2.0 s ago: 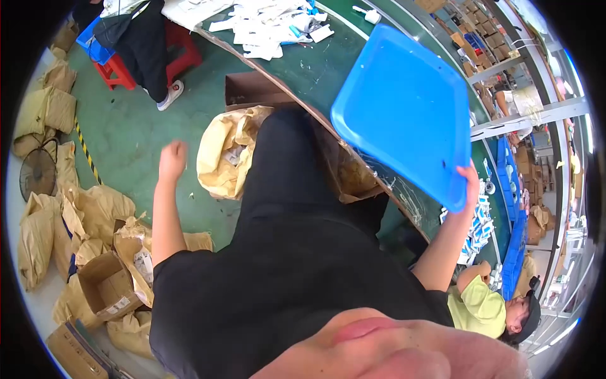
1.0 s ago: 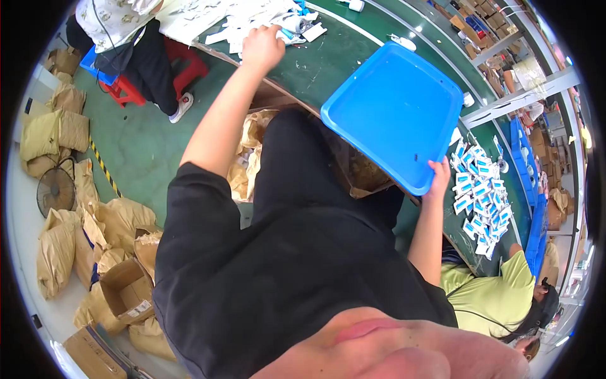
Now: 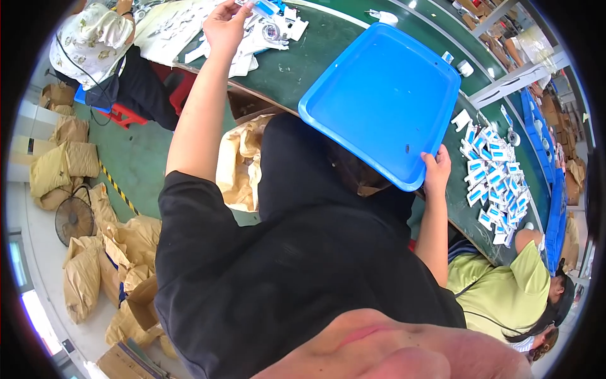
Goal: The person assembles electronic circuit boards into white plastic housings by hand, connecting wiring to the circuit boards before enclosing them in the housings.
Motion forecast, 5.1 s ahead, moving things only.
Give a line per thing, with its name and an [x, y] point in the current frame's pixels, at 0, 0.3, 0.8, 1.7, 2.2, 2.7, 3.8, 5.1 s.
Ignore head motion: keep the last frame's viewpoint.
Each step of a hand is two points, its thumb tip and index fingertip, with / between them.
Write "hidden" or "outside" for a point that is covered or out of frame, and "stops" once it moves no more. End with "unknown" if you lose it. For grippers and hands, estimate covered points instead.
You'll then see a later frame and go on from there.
blue plastic tray: [383, 102] [380, 101] [358, 77] [406, 159] stops
white mini fan housing with wired circuit board: [272, 32] [271, 29] [287, 54] [435, 207] [427, 237] [421, 245] [404, 245] [406, 259]
white plastic cover with blue battery: [265, 9] [263, 2] [312, 27] [436, 145] [411, 212] [408, 226] hidden hidden
left hand: [247, 6]/[243, 1] outside outside [425, 142]/[422, 137] [416, 230]/[434, 199] [415, 245]/[415, 235] [429, 228]/[417, 237] [408, 244]/[391, 243]
right hand: [423, 153]/[426, 146] [421, 149]/[423, 142] [396, 119]/[408, 112] [467, 187]/[448, 187] [442, 229]/[431, 232] [460, 215]/[440, 211] [411, 242]/[414, 231] [417, 250]/[414, 251]

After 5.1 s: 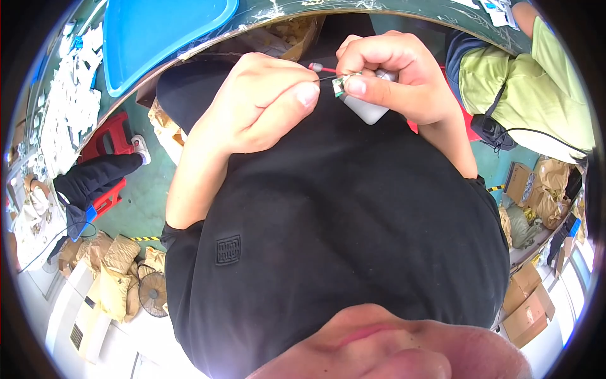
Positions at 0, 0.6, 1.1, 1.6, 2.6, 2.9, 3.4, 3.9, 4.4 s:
white mini fan housing with wired circuit board: [367, 101] [380, 109] [367, 107] [342, 102] [349, 86] [346, 94] [346, 97] [354, 101] [361, 88]
white plastic cover with blue battery: hidden hidden [269, 131] [278, 117] [281, 126] [266, 126] [258, 121] [274, 135] [279, 103]
left hand: [315, 90]/[295, 106] [312, 131]/[293, 144] [291, 91]/[270, 128] [306, 70]/[289, 100] [309, 78]/[289, 117] [296, 65]/[271, 118] [289, 73]/[254, 110] [309, 99]/[279, 126] [323, 101]/[304, 104]
right hand: [342, 87]/[346, 91] [353, 126]/[356, 117] [337, 118]/[338, 115] [342, 63]/[347, 92] [351, 47]/[347, 75] [351, 50]/[355, 85] [343, 62]/[358, 93] [351, 42]/[365, 82] [372, 41]/[378, 75]

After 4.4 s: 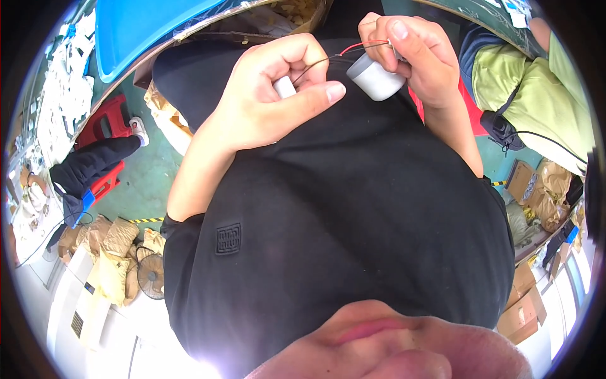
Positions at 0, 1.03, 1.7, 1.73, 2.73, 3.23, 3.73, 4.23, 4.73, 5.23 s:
white mini fan housing with wired circuit board: [378, 77] [357, 92] [365, 95] [365, 96] [362, 83] [360, 82] [360, 84] [363, 86] [367, 89] [354, 82]
white plastic cover with blue battery: [285, 88] [289, 114] [301, 122] [302, 122] [285, 93] [288, 94] [290, 89] [269, 70] [297, 99] [289, 100]
left hand: [335, 87]/[313, 89] [319, 55]/[295, 91] [337, 64]/[311, 105] [337, 64]/[312, 105] [271, 31]/[283, 63] [290, 30]/[296, 62] [286, 33]/[295, 61] [307, 48]/[307, 62] [296, 48]/[296, 88] [288, 28]/[287, 73]
right hand: [396, 27]/[397, 64] [353, 43]/[359, 80] [360, 41]/[373, 88] [363, 43]/[375, 88] [363, 24]/[370, 68] [356, 24]/[363, 61] [341, 54]/[338, 60] [354, 25]/[316, 5] [345, 52]/[317, 25] [333, 53]/outside

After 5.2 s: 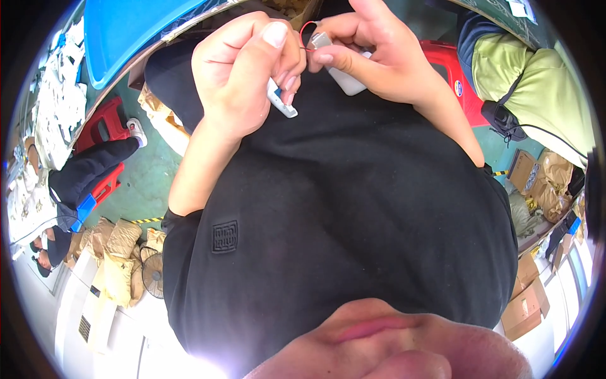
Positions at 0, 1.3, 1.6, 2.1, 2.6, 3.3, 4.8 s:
white mini fan housing with wired circuit board: [348, 76] [394, 61] [390, 67] [377, 75] [364, 73] [366, 72] [384, 65]
white plastic cover with blue battery: [279, 98] [239, 95] [281, 44] [314, 54] [292, 49] [285, 55] outside
left hand: [275, 22]/[277, 69] [169, 16]/[188, 76] [314, 21]/[311, 34] [360, 34]/[357, 32] [356, 58]/[376, 39] [288, 5]/[304, 9] [346, 34]/[354, 33]
right hand: [325, 46]/outside outside outside [380, 9]/[362, 2] [356, 10]/[346, 0] [373, 3]/outside [374, 14]/outside

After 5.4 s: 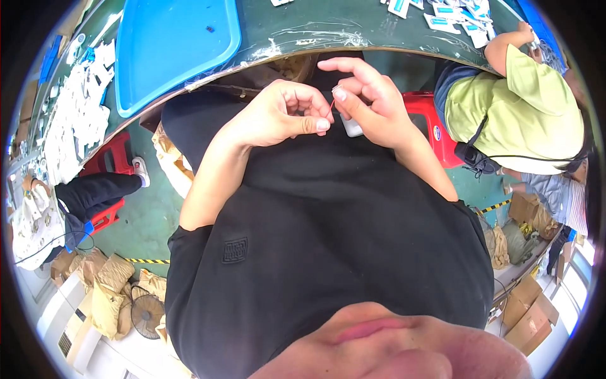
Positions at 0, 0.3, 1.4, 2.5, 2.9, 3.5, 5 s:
white mini fan housing with wired circuit board: [352, 122] [345, 127] [334, 121] [327, 121] [331, 128] [340, 136] [337, 128]
left hand: [329, 123]/[329, 119] [328, 114]/[336, 105] [314, 77]/[322, 64] [315, 74]/[327, 69] [319, 75]/[323, 66] [317, 81]/[326, 73] [318, 90]/[323, 90]
right hand: [340, 90]/[324, 67] [334, 92]/[317, 72] [330, 78]/[318, 66] [329, 73]/[321, 67] [331, 66]/[319, 69] [335, 75]/[321, 79] [337, 76]/[323, 71]

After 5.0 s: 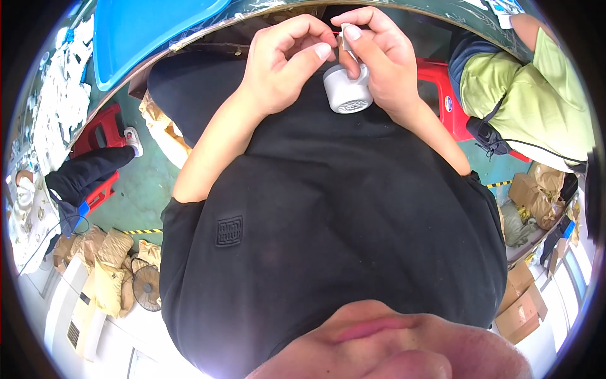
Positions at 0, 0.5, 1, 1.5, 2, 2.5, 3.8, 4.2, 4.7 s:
white mini fan housing with wired circuit board: [347, 88] [344, 88] [345, 93] [348, 100] [344, 72] [347, 90] [333, 90] stops
left hand: [326, 43]/[333, 44] [329, 47]/[329, 39] [323, 44]/[323, 35] [331, 46]/[336, 42] [331, 40]/[327, 40] [320, 56]/[347, 50] [276, 119]/[280, 108] [285, 118]/[283, 106] [291, 112]/[285, 107]
right hand: [350, 29]/[333, 23] [339, 42]/[326, 29] [339, 32]/[331, 27] [345, 34]/[334, 31] [338, 45]/[336, 2] [364, 75]/[339, 62] [303, 103]/[310, 98] [303, 99]/[306, 95] [305, 99]/[309, 94]

